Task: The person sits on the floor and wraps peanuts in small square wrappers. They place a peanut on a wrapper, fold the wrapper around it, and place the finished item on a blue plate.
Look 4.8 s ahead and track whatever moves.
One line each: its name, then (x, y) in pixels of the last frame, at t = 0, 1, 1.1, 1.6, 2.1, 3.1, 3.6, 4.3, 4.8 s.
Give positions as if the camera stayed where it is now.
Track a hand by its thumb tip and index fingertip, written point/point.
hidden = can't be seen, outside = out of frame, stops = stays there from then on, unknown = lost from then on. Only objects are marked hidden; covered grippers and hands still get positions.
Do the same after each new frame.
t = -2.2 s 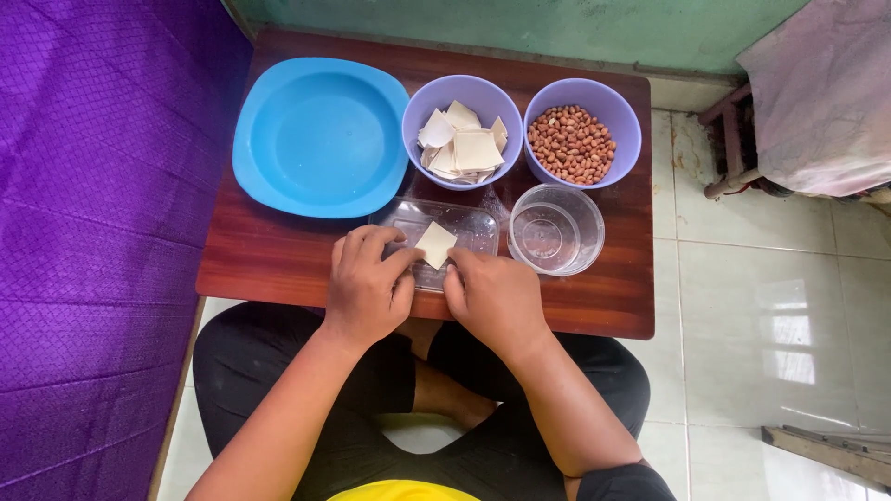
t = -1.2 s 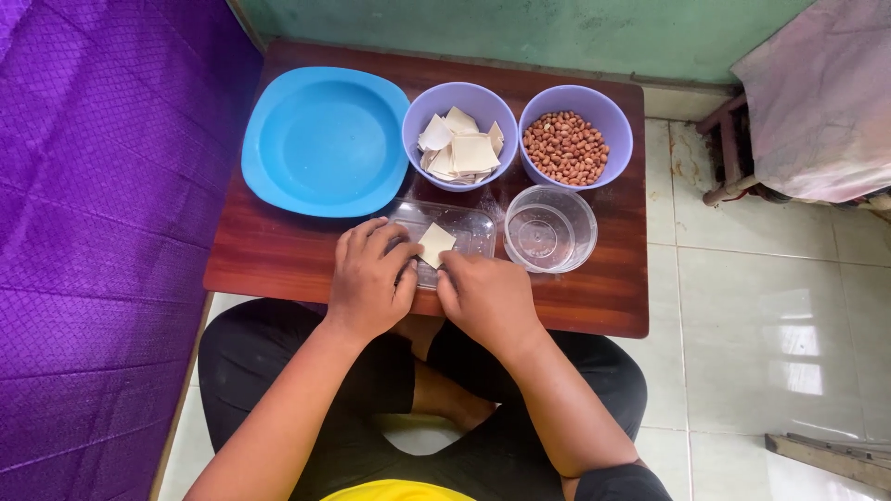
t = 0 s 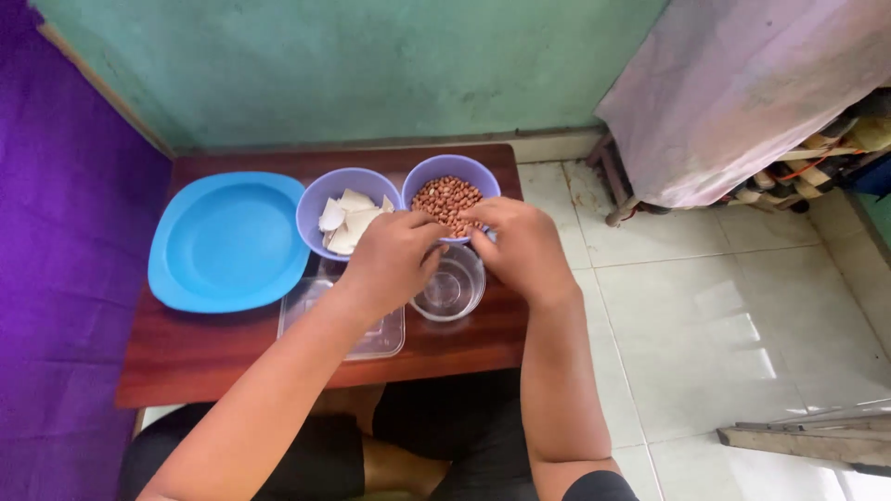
peanut: hidden hidden hidden (449, 208) (397, 307) hidden hidden hidden hidden
left hand: (437, 250)/(444, 239) (440, 201)/(437, 204) (439, 199)/(440, 199) (454, 215)/(454, 204) (406, 310)/(398, 295) (349, 344)/(350, 321) (344, 324)/(352, 315) (351, 332)/(351, 329) (349, 330)/(353, 328)
right hand: (473, 231)/(463, 221) (465, 204)/(468, 205) (465, 204)/(463, 200) (455, 211)/(451, 205) (397, 318)/(390, 307) (365, 340)/(358, 329) (367, 336)/(362, 328) (365, 334)/(361, 329) (375, 334)/(368, 329)

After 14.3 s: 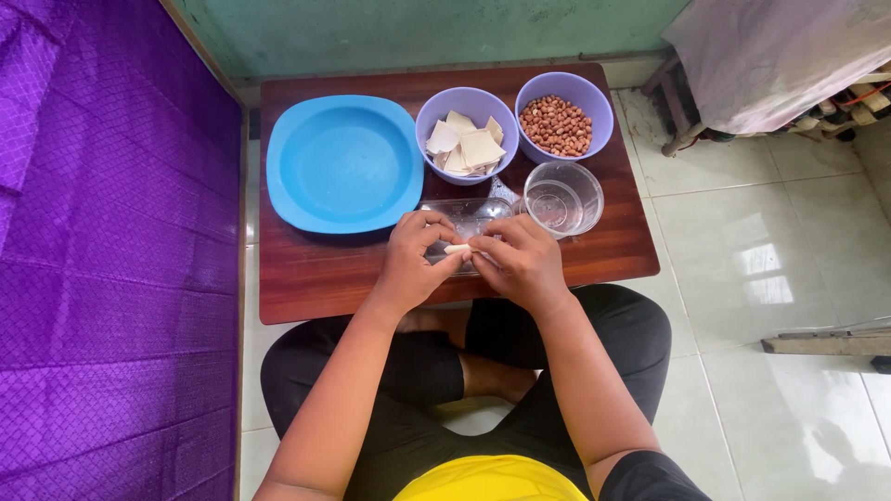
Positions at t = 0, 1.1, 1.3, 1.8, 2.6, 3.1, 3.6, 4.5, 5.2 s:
small square dough wrapper: (458, 249) (462, 246) (460, 247) (458, 246) (462, 244) (474, 255) (480, 290) (517, 352) (523, 376)
left hand: (469, 254)/(461, 246) (470, 250)/(459, 246) (468, 250)/(459, 247) (468, 247)/(459, 246) (469, 247)/(458, 246) (468, 267)/(455, 238) (492, 301)/(471, 264) (517, 358)/(506, 332) (518, 386)/(512, 383)
right hand: (475, 246)/(472, 242) (474, 246)/(473, 242) (473, 246)/(471, 242) (473, 246)/(471, 241) (473, 243)/(474, 237) (482, 256)/(485, 252) (490, 297)/(488, 291) (525, 365)/(540, 337) (584, 412)/(591, 387)

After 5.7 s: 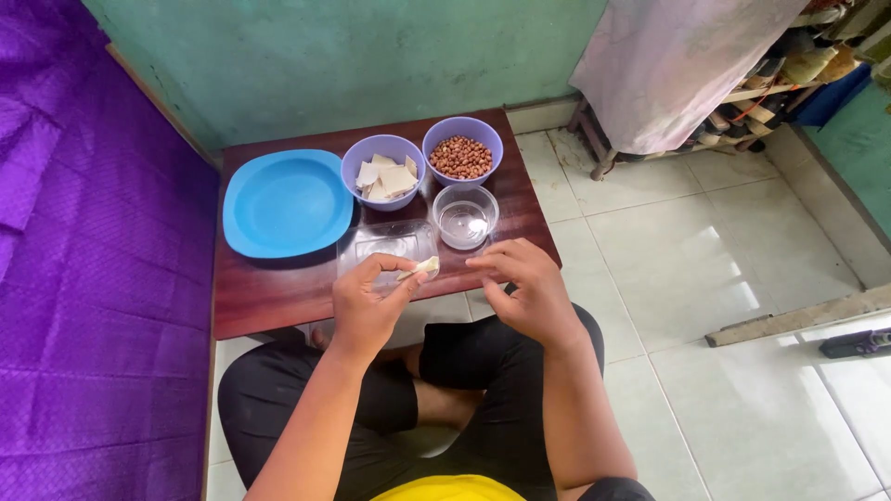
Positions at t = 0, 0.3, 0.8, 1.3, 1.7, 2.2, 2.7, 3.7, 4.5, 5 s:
small square dough wrapper: (423, 269) (419, 241) (410, 219) (409, 226) (428, 231) (432, 243) (429, 243) (434, 240) (437, 243) (439, 246)
left hand: (425, 277)/(416, 270) (417, 251)/(407, 246) (407, 224)/(403, 217) (411, 233)/(400, 219) (431, 244)/(422, 224) (438, 259)/(438, 236) (438, 255)/(432, 235) (439, 251)/(413, 218) (443, 256)/(439, 238) (444, 255)/(440, 242)
right hand: (484, 276)/(467, 268) (491, 225)/(480, 231) (460, 232)/(457, 240) (463, 213)/(453, 213) (441, 232)/(457, 175) (441, 247)/(447, 198) (445, 241)/(449, 199) (479, 238)/(476, 234) (445, 248)/(455, 216) (444, 248)/(454, 213)

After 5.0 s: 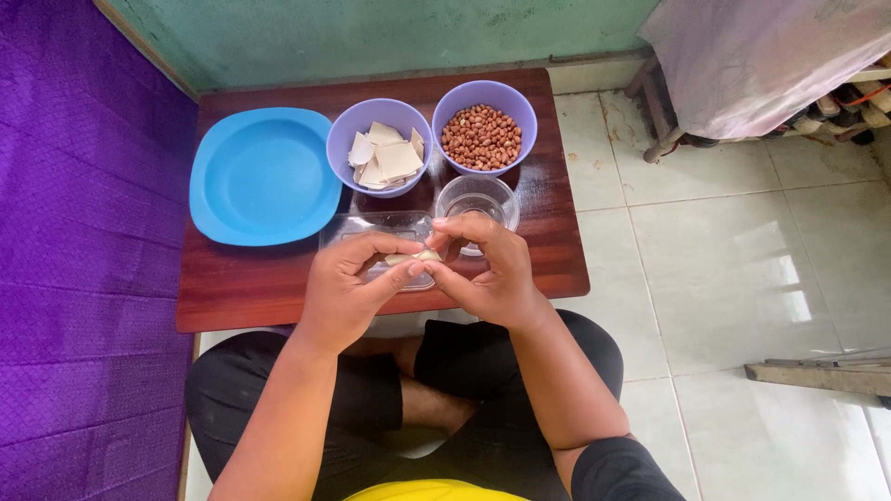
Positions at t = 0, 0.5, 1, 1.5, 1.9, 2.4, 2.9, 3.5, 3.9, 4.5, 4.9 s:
small square dough wrapper: (414, 257) (414, 262) (411, 267) (411, 265) (412, 264) (413, 265) (418, 260) (405, 260) (387, 268) (367, 290) (368, 351)
left hand: (420, 267)/(418, 250) (419, 273)/(418, 253) (415, 269)/(412, 258) (413, 269)/(411, 259) (416, 265)/(417, 261) (413, 263)/(415, 262) (415, 277)/(408, 249) (407, 275)/(394, 252) (390, 279)/(379, 261) (378, 303)/(364, 284) (365, 364)/(358, 356)
right hand: (419, 261)/(432, 223) (419, 266)/(432, 225) (445, 260)/(441, 222) (430, 265)/(433, 222) (419, 271)/(424, 224) (414, 271)/(422, 227) (415, 266)/(424, 227) (415, 265)/(417, 226) (402, 271)/(403, 229) (391, 281)/(386, 243) (358, 354)/(365, 286)

